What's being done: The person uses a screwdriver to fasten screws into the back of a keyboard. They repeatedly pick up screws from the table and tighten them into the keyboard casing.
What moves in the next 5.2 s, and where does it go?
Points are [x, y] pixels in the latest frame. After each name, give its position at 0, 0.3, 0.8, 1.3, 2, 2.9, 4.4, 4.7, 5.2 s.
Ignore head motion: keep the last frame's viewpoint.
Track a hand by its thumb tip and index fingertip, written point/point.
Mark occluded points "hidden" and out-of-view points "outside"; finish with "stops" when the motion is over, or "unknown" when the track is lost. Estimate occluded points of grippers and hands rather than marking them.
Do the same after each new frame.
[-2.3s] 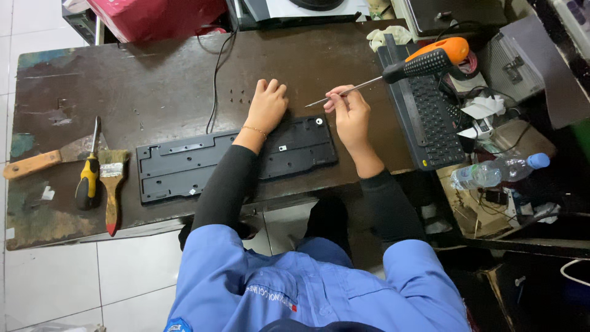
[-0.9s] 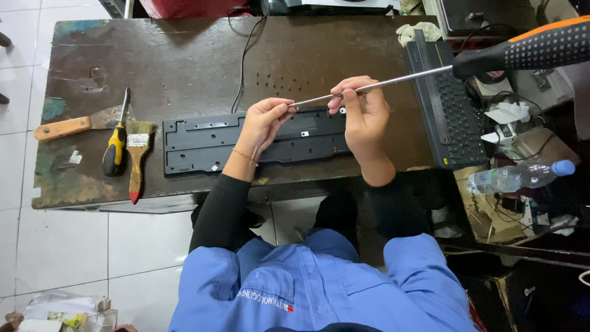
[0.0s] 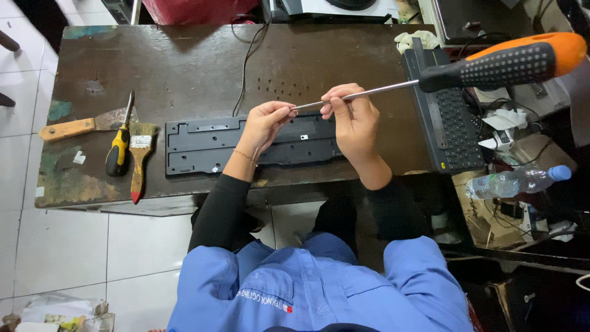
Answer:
long screwdriver with orange and black handle: [424, 82] [419, 75] [430, 76] [440, 76] [439, 64] [412, 38] [391, 44] [387, 41] [401, 42]
small black screw: [292, 109] [293, 111] [293, 106] [301, 107] [326, 107] [343, 112] hidden hidden hidden
left hand: [287, 109]/[291, 105] [289, 111]/[291, 107] [290, 109]/[294, 103] [298, 109]/[300, 102] [323, 111]/[325, 107] [339, 114]/[341, 110] [353, 105]/[355, 102] stops
right hand: [337, 95]/[332, 98] [335, 94]/[332, 99] [348, 89]/[343, 93] [358, 90]/[353, 93] [369, 85]/[364, 91] [373, 75]/[371, 80] [364, 78]/[364, 81] [360, 78]/[360, 76] [368, 76]/[366, 78]

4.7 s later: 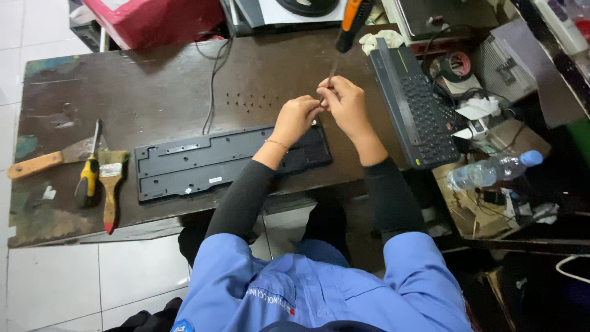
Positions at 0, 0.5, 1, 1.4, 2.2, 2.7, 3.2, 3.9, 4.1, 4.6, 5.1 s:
long screwdriver with orange and black handle: [341, 50] [354, 49] [351, 53] [360, 52] [347, 59] [356, 55] [361, 52] [427, 111] [422, 134] [426, 145] [415, 173]
left hand: [320, 109]/[320, 108] [320, 112]/[320, 108] [320, 111]/[320, 108] [313, 110]/[315, 102] [321, 107]/[317, 110] [321, 107]/[318, 110] [302, 114]/[306, 103] [213, 117]/[213, 114] [233, 118]/[230, 114] [248, 111]/[239, 108] [238, 133]/[242, 129]
right hand: [320, 88]/[320, 86] [327, 85]/[326, 87] [328, 89]/[323, 87] [331, 88]/[329, 88] [323, 93]/[317, 83] [327, 89]/[326, 90] [329, 88]/[330, 89] [357, 122]/[354, 123] [356, 135]/[353, 136] [361, 143]/[357, 146] [353, 160]/[347, 159]

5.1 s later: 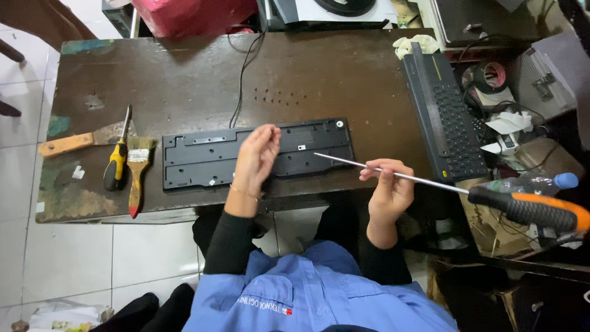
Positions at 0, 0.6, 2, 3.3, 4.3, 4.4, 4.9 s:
long screwdriver with orange and black handle: [456, 189] [439, 222] [408, 190] [435, 126] [395, 79] [386, 69] [366, 55]
small black screw: [275, 129] [287, 168] [270, 165] [317, 126] [312, 127] [311, 128] hidden
left hand: [269, 130]/[272, 126] [281, 167]/[285, 161] [265, 167]/[268, 160] [266, 163]/[264, 149] [276, 164]/[271, 150] [278, 157]/[276, 142] [321, 118]/[322, 107]
right hand: [390, 169]/[383, 168] [366, 198]/[359, 193] [334, 179]/[335, 175] [374, 125]/[374, 122] [348, 106]/[346, 105] [343, 101]/[343, 102] [329, 94]/[337, 97]

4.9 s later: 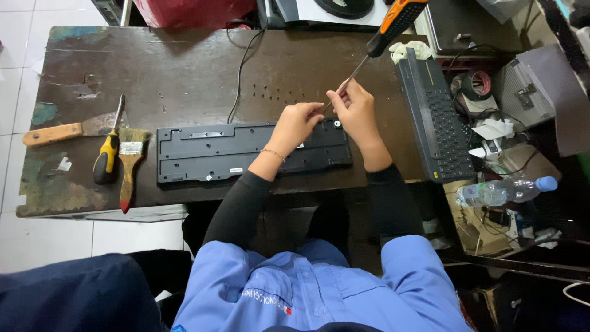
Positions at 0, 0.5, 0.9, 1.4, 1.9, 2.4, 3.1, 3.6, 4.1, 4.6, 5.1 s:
long screwdriver with orange and black handle: [369, 55] [357, 58] [355, 56] [354, 50] [359, 51] [343, 55] [357, 55] [357, 48] [359, 51] [358, 50] [361, 54]
right hand: [331, 92]/[338, 95] [326, 96]/[325, 95] [324, 95]/[330, 95] [325, 90]/[328, 92] [329, 94]/[328, 92] [322, 96]/[320, 95] [325, 96]/[325, 92] [327, 93]/[325, 90] [324, 99]/[326, 95] stops

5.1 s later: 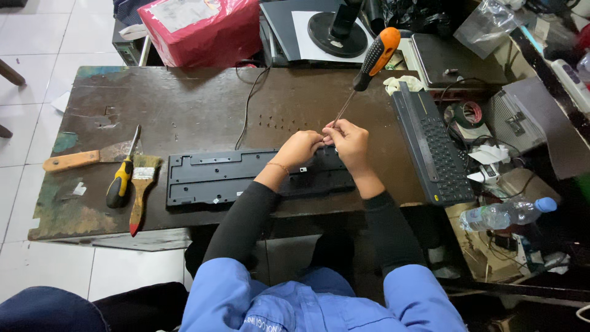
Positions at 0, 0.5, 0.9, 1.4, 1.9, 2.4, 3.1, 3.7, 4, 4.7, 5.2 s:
long screwdriver with orange and black handle: [356, 89] [359, 86] [396, 102] [419, 118] [447, 158] [429, 199] [421, 203] [432, 193] [433, 193] [424, 163] [391, 115]
small black screw: hidden hidden hidden hidden [294, 129] [281, 163] [282, 164] [285, 162] [286, 162] [291, 164] [296, 147]
left hand: [323, 144]/[324, 144] [267, 129]/[272, 127] [294, 132]/[292, 127] [299, 128]/[295, 124] [290, 131]/[293, 128] [275, 164]/[278, 159] [277, 166]/[280, 162] [281, 163]/[282, 158] [283, 165]/[284, 159] [285, 164]/[287, 160] [292, 151]/[295, 147]
right hand: [326, 128]/[327, 128] [328, 125]/[329, 124] [345, 129]/[345, 129] [359, 134]/[359, 134] [368, 151]/[363, 152] [345, 177]/[341, 176] [336, 178]/[332, 179] [347, 173]/[341, 173] [347, 173]/[341, 174] [335, 159]/[335, 163] [327, 132]/[325, 137]

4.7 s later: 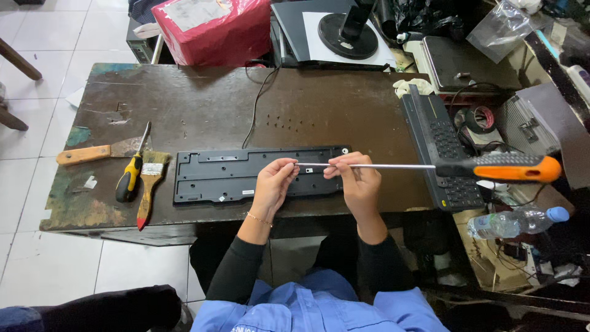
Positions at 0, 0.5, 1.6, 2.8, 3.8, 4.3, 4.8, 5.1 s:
long screwdriver with orange and black handle: [431, 167] [399, 118] [345, 91] [330, 86] [332, 89] [321, 85] [322, 87] [332, 83]
small black screw: [297, 164] [303, 148] [300, 151] hidden hidden hidden hidden hidden
left hand: [291, 164]/[293, 161] [298, 151]/[302, 148] [296, 154]/[295, 151] [303, 145]/[302, 143] [306, 143]/[305, 143] stops
right hand: [340, 160]/[341, 164] [334, 133]/[331, 138] [311, 127]/[314, 131] [302, 126]/[309, 129] [308, 127]/[306, 121] [305, 124]/[299, 116] [298, 124]/[309, 126] [309, 121]/[308, 119]

